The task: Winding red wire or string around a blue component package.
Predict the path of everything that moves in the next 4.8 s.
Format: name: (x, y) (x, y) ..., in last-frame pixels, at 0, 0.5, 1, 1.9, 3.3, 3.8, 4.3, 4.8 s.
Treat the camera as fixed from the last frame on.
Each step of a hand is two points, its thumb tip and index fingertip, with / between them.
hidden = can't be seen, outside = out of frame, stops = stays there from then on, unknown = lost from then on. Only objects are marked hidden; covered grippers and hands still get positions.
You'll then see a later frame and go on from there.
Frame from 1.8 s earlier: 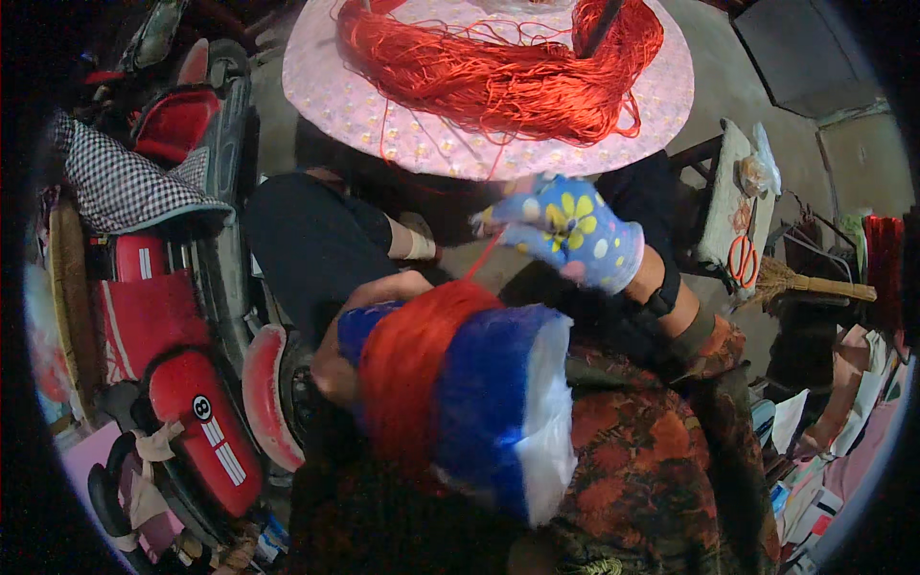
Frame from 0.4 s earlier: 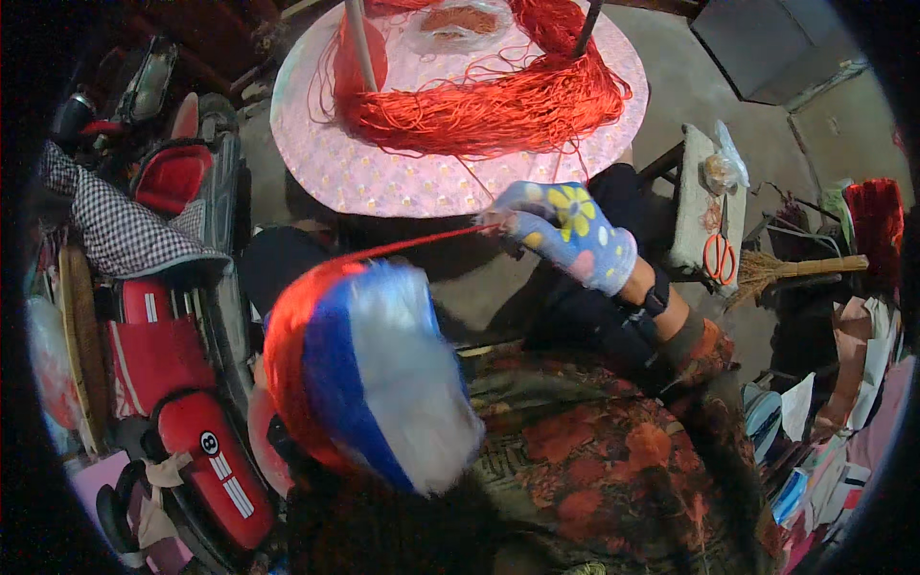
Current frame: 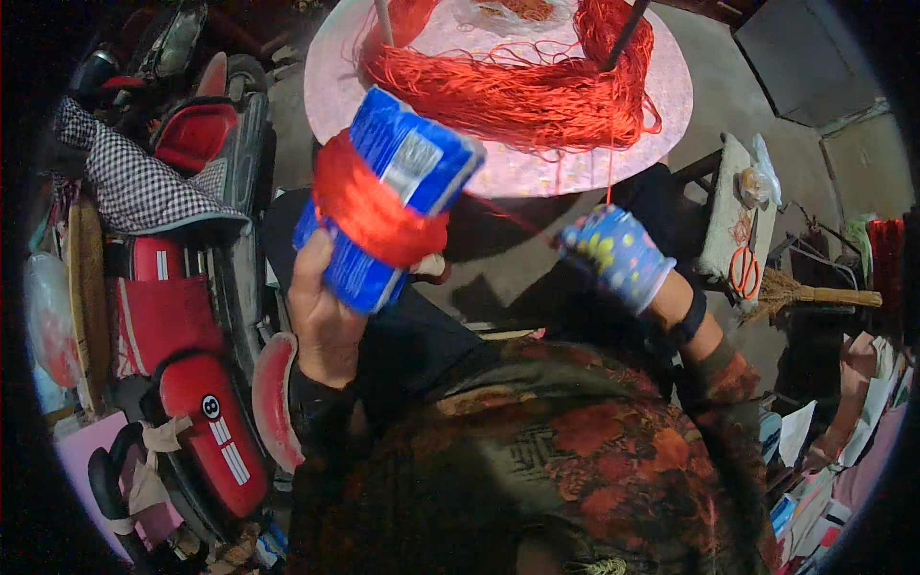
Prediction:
blue plastic package: (388, 198) (456, 389) (489, 328) (429, 228) (479, 301) (459, 260) (437, 233) (429, 242)
small coil of red string: (377, 206) (449, 371) (503, 326) (420, 233) (497, 291) (470, 250) (441, 228) (407, 258)
left hand: (310, 285)/(339, 185) (397, 392)/(447, 329) (462, 338)/(474, 289) (378, 245)/(412, 209) (460, 298)/(455, 267) (433, 260)/(428, 242) (400, 254)/(402, 229) (361, 258)/(397, 234)
right hand: (576, 255)/(573, 251) (531, 236)/(527, 225) (522, 278)/(521, 251) (530, 276)/(527, 267) (525, 285)/(523, 275) (522, 306)/(528, 291) (528, 313)/(530, 301) (531, 280)/(522, 273)

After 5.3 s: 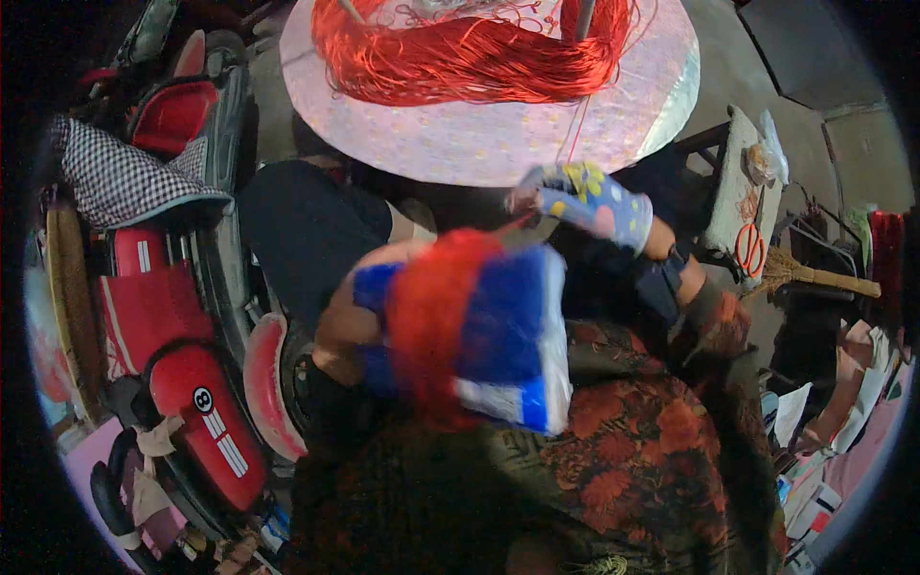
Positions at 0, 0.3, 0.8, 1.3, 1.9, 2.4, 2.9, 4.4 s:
blue plastic package: (463, 335) (456, 238) (440, 202) (455, 306) (464, 272) (477, 294) (492, 292) (504, 305)
small coil of red string: (434, 325) (469, 227) (431, 203) (398, 303) (441, 269) (461, 292) (510, 289) (513, 303)
left hand: (405, 290)/(443, 248) (430, 239)/(415, 210) (375, 217)/(399, 188) (380, 277)/(394, 249) (398, 268)/(422, 229) (425, 303)/(456, 246) (465, 278)/(463, 255) (458, 288)/(482, 252)
right hand: (531, 213)/(518, 202) (537, 287)/(546, 267) (540, 271)/(539, 264) (537, 204)/(520, 209) (533, 243)/(522, 243) (541, 194)/(532, 195) (524, 256)/(527, 232) (536, 195)/(512, 199)

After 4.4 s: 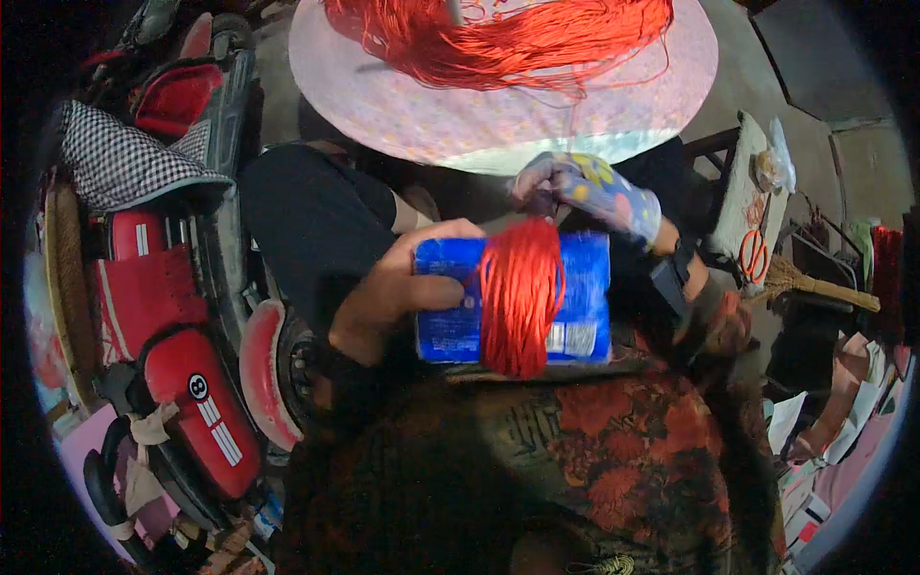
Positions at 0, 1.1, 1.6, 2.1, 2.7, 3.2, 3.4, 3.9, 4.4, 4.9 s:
blue plastic package: (512, 299) (530, 293) (569, 310) (558, 330) (568, 335) (559, 330) (538, 329) (513, 329) (436, 323) (329, 312)
small coil of red string: (520, 298) (534, 277) (574, 281) (558, 305) (569, 310) (561, 305) (539, 305) (516, 303) (441, 297) (336, 284)
left hand: (467, 280)/(492, 244) (518, 287)/(510, 231) (250, 451)/(216, 306) (286, 468)/(218, 375) (242, 431)/(182, 342) (189, 439)/(121, 351) (170, 434)/(99, 353) (123, 441)/(54, 367) (272, 298)/(275, 175) (284, 318)/(330, 219)
right hand: (549, 190)/(523, 192) (579, 355)/(605, 212) (616, 330)/(620, 215) (593, 346)/(595, 238) (614, 355)/(602, 246) (596, 347)/(589, 240) (576, 350)/(572, 238) (557, 347)/(556, 232) (485, 344)/(480, 206) (374, 347)/(384, 197)

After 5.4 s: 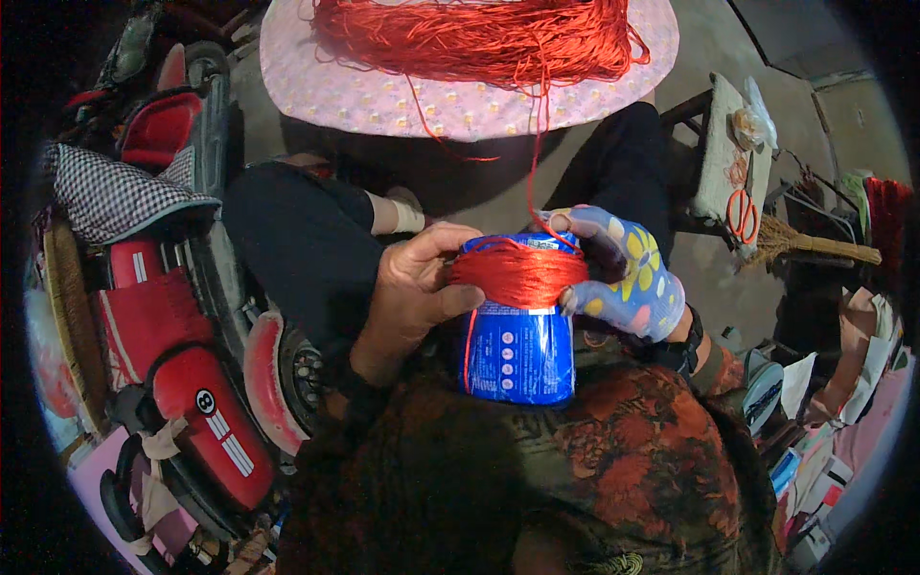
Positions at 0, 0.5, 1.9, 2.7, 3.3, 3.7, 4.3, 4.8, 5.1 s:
blue plastic package: (517, 319) (484, 316) (472, 310) (436, 262) (342, 349) (391, 331) stops
small coil of red string: (517, 273) (465, 264) (444, 234) (545, 151) (529, 175) (449, 218) (462, 207) (438, 201) (413, 184)
left hand: (482, 301)/(482, 236) (422, 292)/(441, 215) (402, 265)/(435, 196) (405, 269)/(431, 180) (325, 343)/(362, 280) (451, 253)/(453, 134) (442, 222)/(446, 140) (479, 237)/(457, 102) (477, 211)/(426, 98)
right hand: (559, 323)/(548, 218) (502, 322)/(491, 201) (471, 292)/(465, 192) (588, 127)/(560, 94) (529, 176)/(526, 126) (453, 256)/(437, 193) (514, 205)/(516, 174) (464, 214)/(457, 190) (420, 201)/(413, 169)

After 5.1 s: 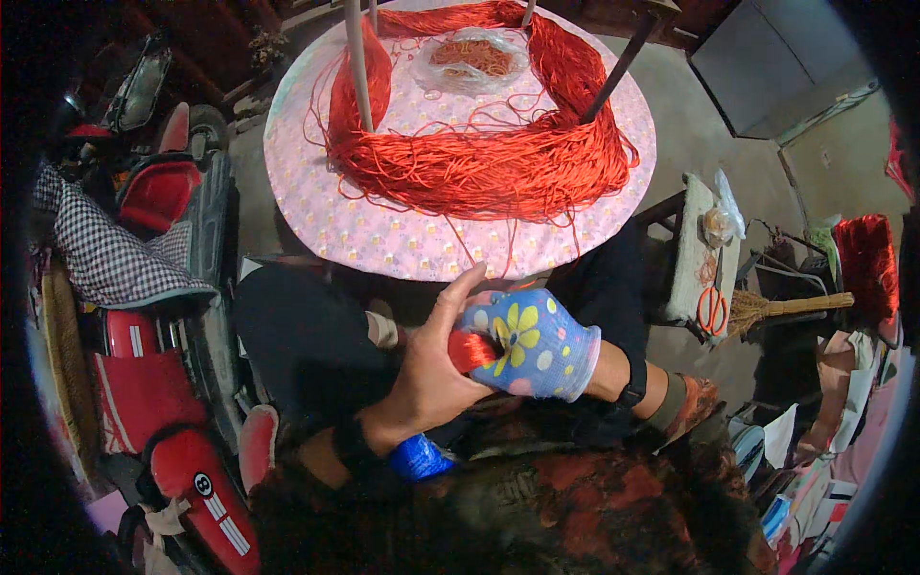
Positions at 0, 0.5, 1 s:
small coil of red string: (471, 351) (492, 356) (461, 338)
left hand: (527, 374)/(485, 268) (515, 389)/(511, 355) (499, 347)/(479, 353)
right hand: (478, 366)/(470, 334) (497, 369)/(500, 339) (505, 186)/(495, 155)

